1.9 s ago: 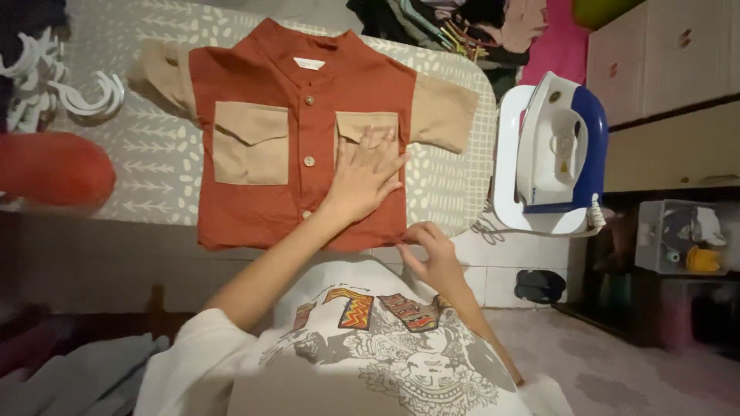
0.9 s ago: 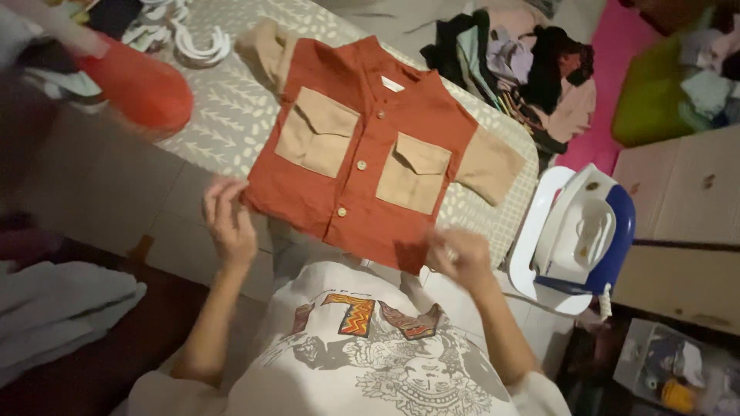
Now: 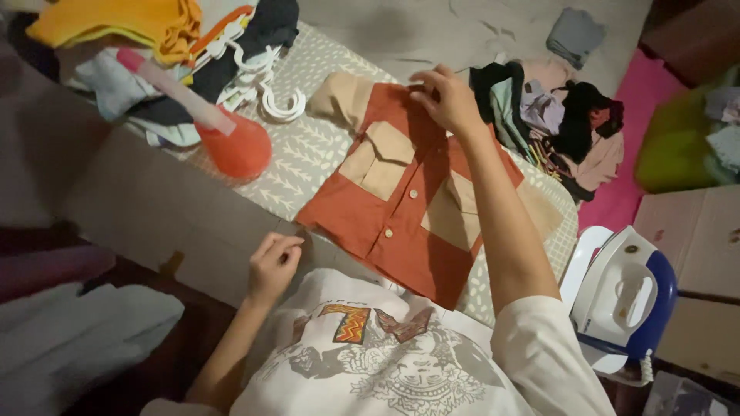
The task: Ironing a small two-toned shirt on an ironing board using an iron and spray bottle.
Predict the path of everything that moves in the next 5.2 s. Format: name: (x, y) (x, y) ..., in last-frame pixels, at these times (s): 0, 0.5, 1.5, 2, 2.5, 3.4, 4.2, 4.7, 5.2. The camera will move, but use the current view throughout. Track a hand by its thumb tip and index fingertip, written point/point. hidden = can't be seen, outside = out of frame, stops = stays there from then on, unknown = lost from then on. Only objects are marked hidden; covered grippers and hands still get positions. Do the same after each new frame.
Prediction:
small rust-red and tan shirt: (414, 188) (405, 194) (420, 202) (418, 198) (418, 198) (424, 199) stops
left hand: (295, 240)/(296, 235) (342, 100)/(316, 63) (353, 153)/(342, 149) (274, 240)/(264, 249) (291, 228)/(286, 231) (357, 111)/(330, 75) (355, 94)/(333, 76) (332, 77)/(345, 35) (329, 117)/(322, 116)
right hand: (416, 95)/(417, 82) (510, 202)/(550, 198) (530, 238)/(553, 217) unknown

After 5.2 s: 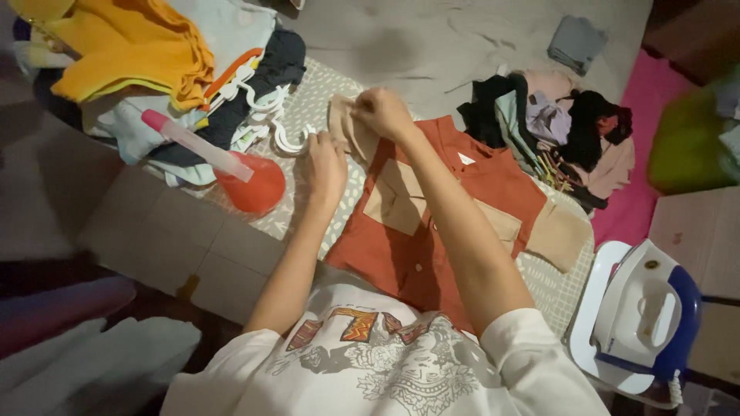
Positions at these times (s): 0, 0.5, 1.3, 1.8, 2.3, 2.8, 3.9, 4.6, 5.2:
small rust-red and tan shirt: (437, 217) (440, 216) (443, 220) (460, 223) stops
red spray bottle with pink nozzle: (245, 179) (245, 179) (245, 179) (245, 179) (245, 179) (245, 179) (498, 247) (575, 349) (476, 257)
left hand: (338, 141)/(331, 140) (332, 144)/(334, 137) (392, 144)/(386, 114) (447, 167)/(455, 139) (435, 208)/(440, 171) (406, 241)/(408, 204) (345, 184)/(350, 180) (334, 176)/(340, 174) (339, 179)/(343, 177)
right hand: (353, 108)/(356, 97) (358, 108)/(357, 99) (492, 189)/(512, 165) (490, 201)/(512, 175) (452, 246)/(474, 217) (444, 236)/(463, 207) (470, 201)/(458, 168) (554, 275)/(542, 257) (433, 195)/(425, 195)

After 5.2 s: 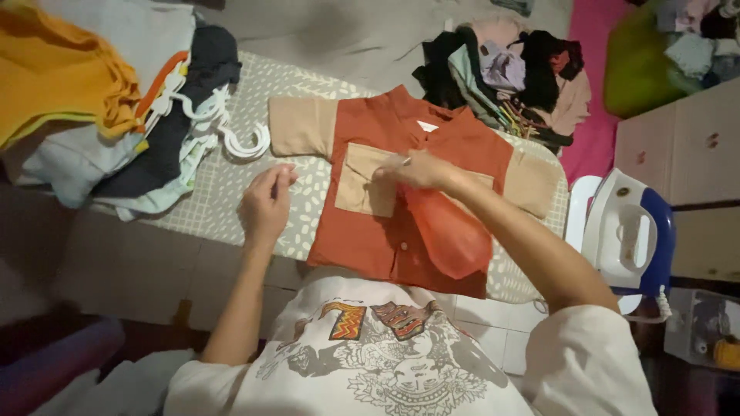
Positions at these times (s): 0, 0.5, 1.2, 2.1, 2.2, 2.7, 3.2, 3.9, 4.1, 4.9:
red spray bottle with pink nozzle: (442, 222) (453, 213) (191, 177) (208, 170) stops
white and blue iron: (628, 236) (628, 236) (628, 236) (615, 226) (619, 222) (535, 217) (529, 192) (524, 205) (526, 210) (528, 177)
left hand: (283, 172)/(288, 169) (323, 197)/(324, 185) (237, 197)/(177, 169) (470, 196)/(479, 172) (476, 183)/(484, 159) (475, 171)/(480, 142) (472, 171)/(477, 140) stops
right hand: (387, 168)/(381, 170) (415, 133)/(403, 130) (458, 217)/(470, 174) (627, 221)/(652, 186) (626, 213)/(655, 177) (532, 186)/(547, 161) (531, 167)/(544, 142) (526, 175)/(540, 150) (522, 187)/(536, 163) (529, 148)/(542, 125)

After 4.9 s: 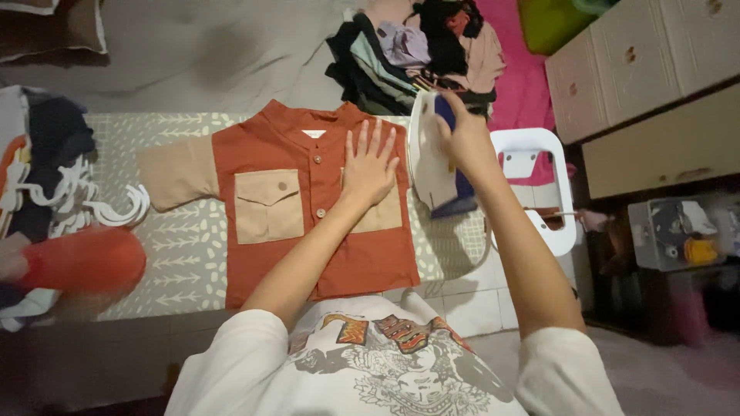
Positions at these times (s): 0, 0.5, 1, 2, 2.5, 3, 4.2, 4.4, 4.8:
white and blue iron: (442, 155) (478, 222) (401, 174) (386, 143) (370, 142) (362, 143) (366, 193) (365, 200) (377, 235)
left hand: (397, 159)/(393, 129) (398, 162)/(392, 131) (329, 131)/(326, 117) (358, 91)/(351, 104) (357, 96)/(345, 102) (349, 92)/(340, 100) stops
right hand: (439, 124)/(445, 97) (481, 198)/(488, 168) (408, 141)/(416, 109) (397, 127)/(405, 98) (383, 132)/(388, 98) (374, 128)/(379, 97) (379, 189)/(387, 153) (379, 192)/(387, 158) (390, 233)/(397, 195)

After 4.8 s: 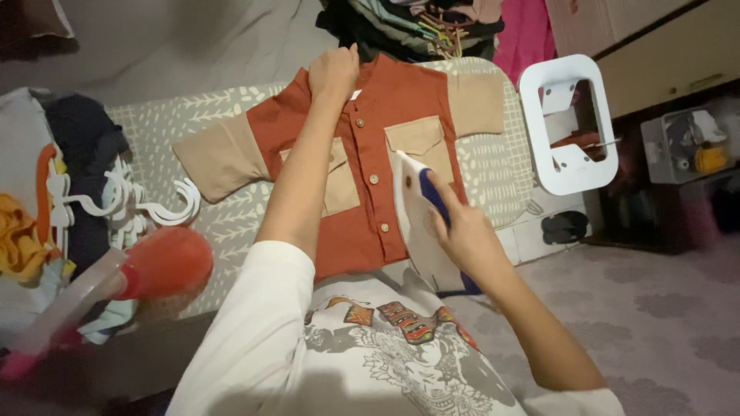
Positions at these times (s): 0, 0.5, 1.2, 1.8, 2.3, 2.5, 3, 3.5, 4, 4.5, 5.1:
small rust-red and tan shirt: (371, 169) (371, 169) (371, 169) (371, 169) (371, 169) (371, 169) (371, 169) (379, 171) (370, 175) (379, 179) (393, 180)
white and blue iron: (434, 224) (479, 265) (494, 211) (518, 246) (471, 168) (471, 166) (468, 171) (471, 172) (450, 209) (488, 204) (495, 202)
left hand: (356, 46)/(344, 68) (367, 45)/(355, 55) (404, 213)/(383, 178) (411, 231)/(390, 194) (407, 283)/(411, 271) (407, 286)/(408, 275) (318, 249)/(295, 252) (324, 271)/(302, 280) (309, 270)/(292, 278) (313, 274)/(296, 269) (315, 88)/(299, 70)
right hand: (433, 211)/(435, 169) (477, 259)/(470, 216) (487, 186)/(487, 146) (537, 252)/(520, 204) (478, 159)/(477, 139) (480, 159)/(481, 139) (481, 162)/(474, 143) (483, 162)/(481, 147) (468, 199)/(457, 185) (507, 193)/(502, 179) (517, 202)/(517, 183)

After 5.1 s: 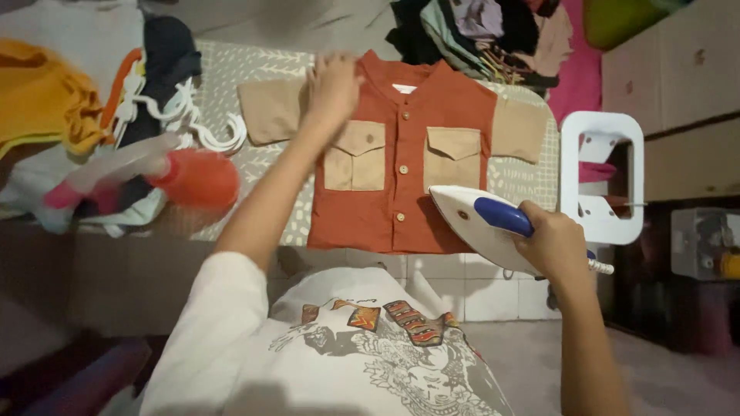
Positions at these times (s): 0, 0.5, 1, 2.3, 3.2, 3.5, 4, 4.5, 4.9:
white and blue iron: (495, 229) (557, 171) (429, 75) (441, 65) (379, 148) (382, 140) (380, 152) (378, 150) (372, 159)
left hand: (360, 82)/(351, 62) (353, 68)/(344, 46) (420, 222)/(421, 181) (411, 205)/(412, 168) (329, 84)/(315, 77) (322, 81)/(305, 74) (316, 81)/(305, 70) (313, 85)/(304, 72) (314, 87)/(305, 75)
right hand: (516, 234)/(520, 216) (588, 175)/(602, 156) (434, 67)/(437, 41) (454, 46)/(456, 27) (379, 122)/(386, 75) (384, 116)/(384, 70) (381, 129)/(382, 81) (379, 127)/(381, 80) (376, 137)/(384, 90)

